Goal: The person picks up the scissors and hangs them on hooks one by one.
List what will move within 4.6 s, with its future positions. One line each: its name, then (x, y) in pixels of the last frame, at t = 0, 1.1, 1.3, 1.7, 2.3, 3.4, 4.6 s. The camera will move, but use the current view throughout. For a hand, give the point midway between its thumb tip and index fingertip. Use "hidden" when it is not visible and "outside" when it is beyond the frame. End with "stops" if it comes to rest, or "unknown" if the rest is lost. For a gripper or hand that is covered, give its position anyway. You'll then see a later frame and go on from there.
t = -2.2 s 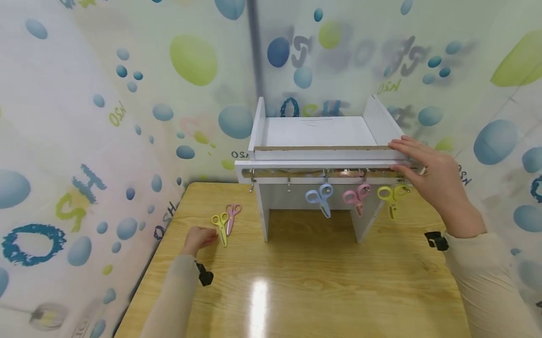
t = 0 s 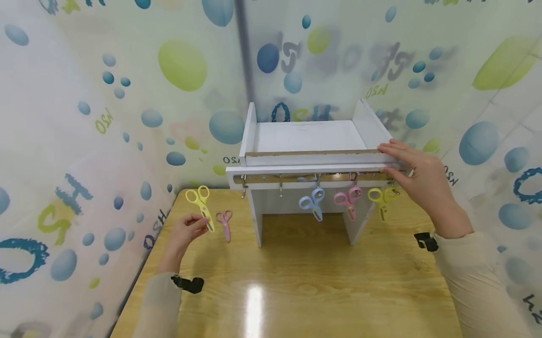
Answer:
yellow scissors: (202, 204) (231, 200) (242, 204) (262, 212) (272, 212) (279, 203) (279, 203)
left hand: (203, 219) (229, 222) (240, 228) (256, 234) (266, 232) (266, 233) (242, 233)

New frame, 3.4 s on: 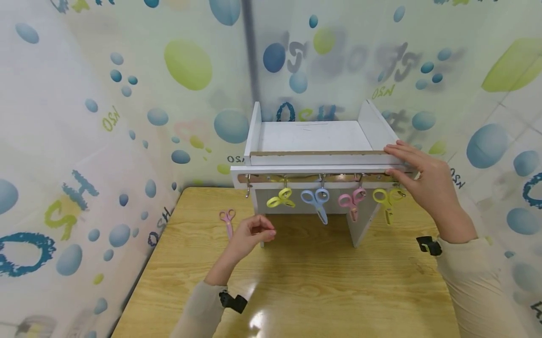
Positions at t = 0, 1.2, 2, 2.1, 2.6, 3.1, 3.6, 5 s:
left hand: (269, 232) (245, 232) (228, 219) (226, 219) (224, 223) (225, 236) (226, 239) (229, 225)

